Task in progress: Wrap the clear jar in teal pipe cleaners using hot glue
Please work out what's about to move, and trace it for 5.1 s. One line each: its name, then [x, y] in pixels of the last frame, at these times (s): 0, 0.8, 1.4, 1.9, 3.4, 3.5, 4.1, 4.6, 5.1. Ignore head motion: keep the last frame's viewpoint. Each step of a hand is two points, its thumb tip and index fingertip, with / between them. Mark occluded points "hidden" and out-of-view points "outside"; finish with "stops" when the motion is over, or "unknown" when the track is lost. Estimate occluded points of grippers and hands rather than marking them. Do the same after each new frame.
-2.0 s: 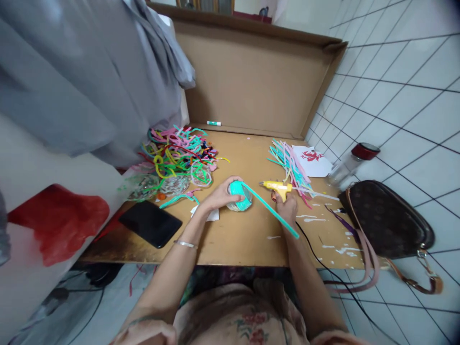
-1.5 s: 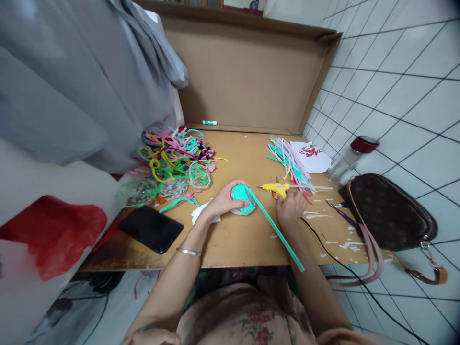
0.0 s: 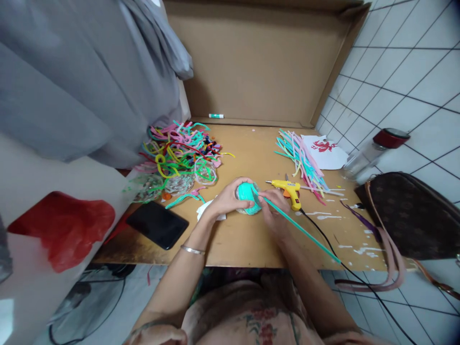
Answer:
long teal pipe cleaner: [296, 224] [295, 223] [295, 223] [295, 225] [284, 232] [288, 232] [272, 246] stops
left hand: [253, 205]/[252, 183] [252, 204]/[252, 184] [246, 194]/[250, 185] [246, 195]/[250, 186] [251, 193]/[251, 185] stops
right hand: [261, 198]/[256, 196] [259, 199]/[255, 197] [258, 200]/[253, 198] [257, 202]/[251, 199] [255, 201]/[252, 199] [254, 203]/[251, 199] [245, 205]/[256, 181] [244, 205]/[254, 181] [241, 209]/[252, 182]

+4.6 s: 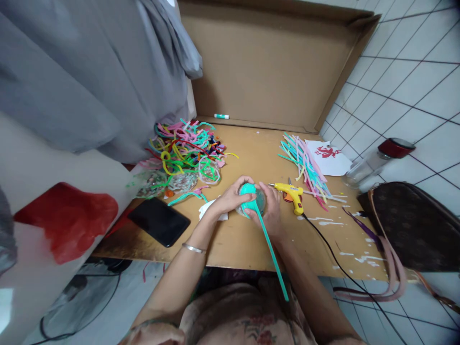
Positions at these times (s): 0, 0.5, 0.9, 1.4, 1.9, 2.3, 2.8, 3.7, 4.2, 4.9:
long teal pipe cleaner: [271, 249] [273, 247] [272, 245] [273, 248] [274, 249] [276, 247] [275, 246] [279, 244] [281, 245] [283, 237]
right hand: [248, 207]/[258, 183] [245, 210]/[256, 183] [246, 211]/[256, 187] [246, 209]/[258, 184] [247, 208]/[258, 183] [248, 206]/[260, 182] [249, 207]/[260, 182] [256, 208]/[256, 202] [257, 208]/[254, 204] [260, 203]/[257, 198]

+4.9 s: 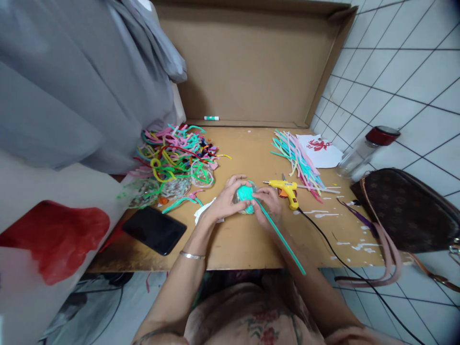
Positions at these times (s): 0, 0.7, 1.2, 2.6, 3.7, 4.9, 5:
yellow hot glue gun: [285, 189] [285, 189] [285, 189] [285, 189] [283, 187] [277, 176] [277, 175]
long teal pipe cleaner: [279, 234] [279, 232] [281, 230] [260, 196] [252, 195] [239, 178] [239, 178]
left hand: [249, 204]/[252, 188] [248, 201]/[253, 190] [256, 216]/[256, 189] [252, 209]/[249, 185] [249, 206]/[248, 188] [245, 199]/[248, 181] [245, 199]/[248, 180]
right hand: [254, 202]/[251, 198] [255, 201]/[252, 196] [256, 199]/[253, 194] [262, 200]/[259, 192] [277, 190]/[288, 190] [277, 184]/[282, 183] [277, 184]/[281, 184]

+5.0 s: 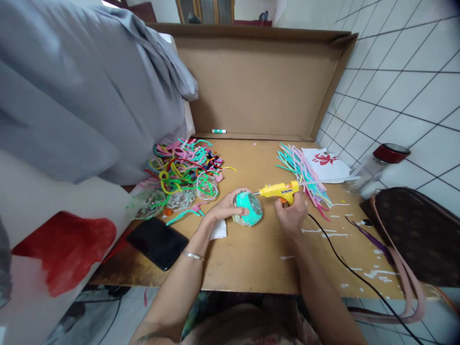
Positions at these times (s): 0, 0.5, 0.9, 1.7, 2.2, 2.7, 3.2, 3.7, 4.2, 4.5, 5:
long teal pipe cleaner: [243, 192] [233, 188] [242, 196] [243, 197] [237, 194] [233, 196] [242, 197] [243, 197] [241, 198] stops

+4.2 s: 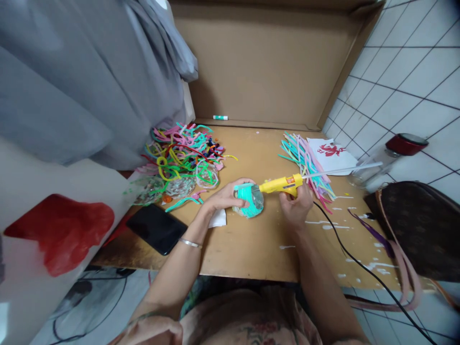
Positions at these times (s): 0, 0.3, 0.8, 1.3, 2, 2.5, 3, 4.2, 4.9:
yellow hot glue gun: [284, 184] [284, 184] [283, 184] [283, 183] [282, 183] [300, 180] [291, 188] [294, 191] [294, 191]
long teal pipe cleaner: [241, 187] [242, 186] [240, 188] [239, 188] [242, 188] [239, 188] [243, 188] [286, 205] [285, 215]
right hand: [286, 192]/[288, 188] [286, 192]/[287, 189] [286, 193]/[287, 189] [284, 193]/[286, 190] [283, 192]/[286, 191] [291, 185]/[303, 185] [289, 190]/[300, 190] [265, 195]/[261, 196] [264, 202]/[259, 204]

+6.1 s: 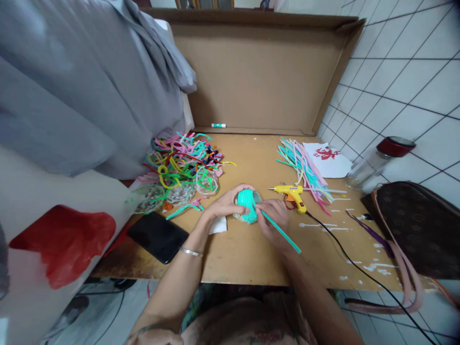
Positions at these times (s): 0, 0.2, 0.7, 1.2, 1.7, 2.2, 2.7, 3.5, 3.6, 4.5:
long teal pipe cleaner: [277, 228] [277, 228] [276, 230] [275, 234] [272, 236] [270, 241] [263, 242] stops
left hand: [247, 212]/[254, 192] [249, 211]/[254, 191] [253, 206]/[254, 191] [254, 200]/[256, 192] [253, 200]/[255, 191] [253, 202]/[256, 192] [251, 203]/[256, 193] stops
right hand: [259, 211]/[254, 208] [259, 210]/[254, 208] [258, 211]/[255, 208] [258, 210]/[255, 208] [257, 210]/[255, 209] [255, 212]/[254, 210] [263, 212]/[254, 206] [263, 201]/[252, 195] stops

